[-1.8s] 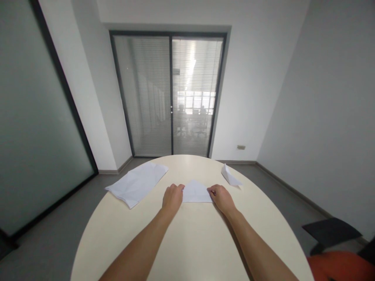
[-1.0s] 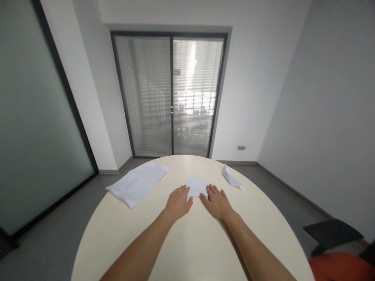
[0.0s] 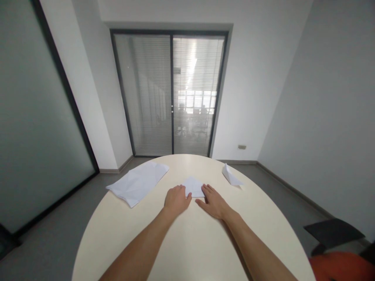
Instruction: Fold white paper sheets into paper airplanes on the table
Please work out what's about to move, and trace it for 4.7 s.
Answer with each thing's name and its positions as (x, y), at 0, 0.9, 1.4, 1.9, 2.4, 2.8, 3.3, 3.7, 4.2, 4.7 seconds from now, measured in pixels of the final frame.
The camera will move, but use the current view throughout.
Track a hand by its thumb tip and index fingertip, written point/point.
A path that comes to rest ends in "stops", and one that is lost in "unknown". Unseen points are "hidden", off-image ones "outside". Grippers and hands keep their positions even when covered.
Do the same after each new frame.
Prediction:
left hand: (190, 193)/(185, 192) (184, 198)/(184, 192) (182, 191)/(182, 192) (179, 190)/(180, 189) (177, 191)/(180, 188) (175, 191)/(181, 188) (192, 206)/(194, 195) stops
right hand: (197, 200)/(201, 187) (197, 199)/(198, 194) (199, 194)/(198, 192) (206, 191)/(203, 191) (208, 191)/(205, 187) (209, 191)/(203, 187) (209, 192)/(202, 190) (194, 199)/(188, 191) (192, 200)/(194, 188) (196, 196)/(201, 186)

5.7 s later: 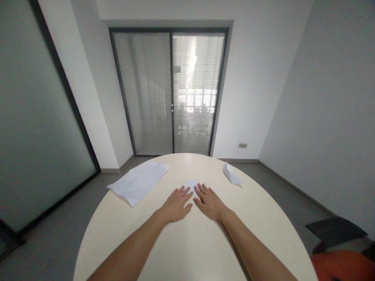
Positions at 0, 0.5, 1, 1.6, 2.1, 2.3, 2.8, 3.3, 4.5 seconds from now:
white folded paper sheet: (192, 188) (192, 189) (191, 189) (191, 188) (191, 189) (192, 190) (192, 190) (191, 190) (191, 197)
left hand: (191, 205)/(194, 193) (190, 203)/(193, 194) (189, 200)/(192, 193) (188, 199)/(189, 191) (187, 198)/(188, 194) (187, 196)/(187, 196) (185, 193)/(185, 195) (182, 191)/(186, 186) (182, 189)/(185, 186)
right hand: (195, 199)/(195, 188) (195, 198)/(196, 186) (195, 198)/(193, 189) (194, 201)/(192, 190) (200, 195)/(199, 191) (201, 196)/(199, 192) (201, 191)/(199, 192) (200, 187)/(196, 185) (201, 194)/(191, 188)

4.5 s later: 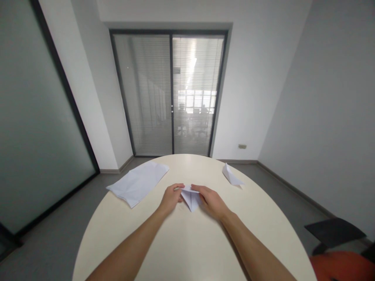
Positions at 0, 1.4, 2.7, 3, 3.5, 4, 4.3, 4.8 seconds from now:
left hand: (181, 190)/(185, 186) (186, 194)/(189, 195) (187, 191)/(189, 192) (186, 191)/(189, 192) (187, 193)/(189, 195) (188, 201)/(190, 202) (188, 203)/(191, 196) (191, 208)/(191, 202)
right hand: (200, 195)/(190, 188) (194, 198)/(190, 194) (197, 190)/(194, 190) (196, 192)/(194, 192) (197, 194)/(194, 195) (196, 202)/(194, 203) (193, 204)/(195, 208) (196, 204)/(191, 193)

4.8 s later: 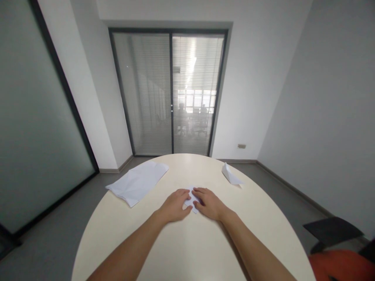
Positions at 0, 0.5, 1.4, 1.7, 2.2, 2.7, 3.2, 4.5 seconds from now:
left hand: (191, 207)/(191, 201) (196, 215)/(194, 200) (191, 207)/(192, 199) (191, 205)/(191, 197) (192, 206)/(192, 196) (188, 203)/(191, 194) (187, 202)/(190, 196) (185, 194)/(185, 197)
right hand: (196, 203)/(191, 192) (196, 200)/(192, 189) (200, 193)/(196, 184) (194, 201)/(194, 191) (203, 196)/(200, 186) (199, 201)/(193, 197) (202, 200)/(195, 196) (204, 201)/(195, 197)

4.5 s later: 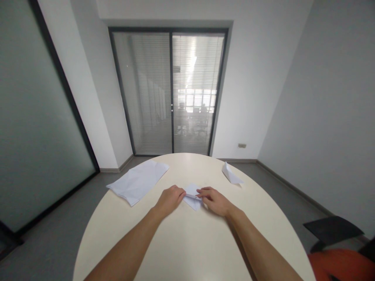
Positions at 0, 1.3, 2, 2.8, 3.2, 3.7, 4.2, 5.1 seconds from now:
white folded paper sheet: (192, 197) (192, 199) (192, 200) (194, 200) (195, 198) (196, 199) (196, 197) (193, 186)
left hand: (185, 193)/(185, 196) (181, 192)/(183, 194) (185, 199)/(192, 197) (188, 202)/(194, 197) (189, 203)/(193, 197) (190, 204)/(195, 200) (191, 203)/(196, 195) (182, 187)/(187, 187)
right hand: (204, 200)/(195, 196) (203, 193)/(197, 192) (199, 200)/(190, 197) (203, 197)/(201, 202) (202, 195)/(200, 195) (204, 193)/(204, 194) (203, 187)/(202, 185) (202, 190)/(197, 183)

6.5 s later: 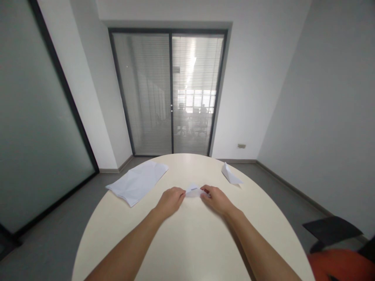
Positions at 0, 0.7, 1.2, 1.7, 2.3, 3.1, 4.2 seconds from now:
white folded paper sheet: (193, 191) (193, 193) (189, 194) (192, 199) (191, 198) (191, 197) (190, 195)
left hand: (184, 195)/(187, 195) (184, 194)/(183, 196) (181, 195)/(187, 190) (188, 203)/(192, 201) (188, 201)/(192, 195) (188, 201)/(190, 199) (187, 198)/(187, 197)
right hand: (204, 195)/(200, 193) (202, 193)/(199, 188) (200, 199)/(190, 194) (195, 206)/(189, 196) (194, 202)/(186, 196) (195, 202)/(189, 197) (196, 200)/(190, 197)

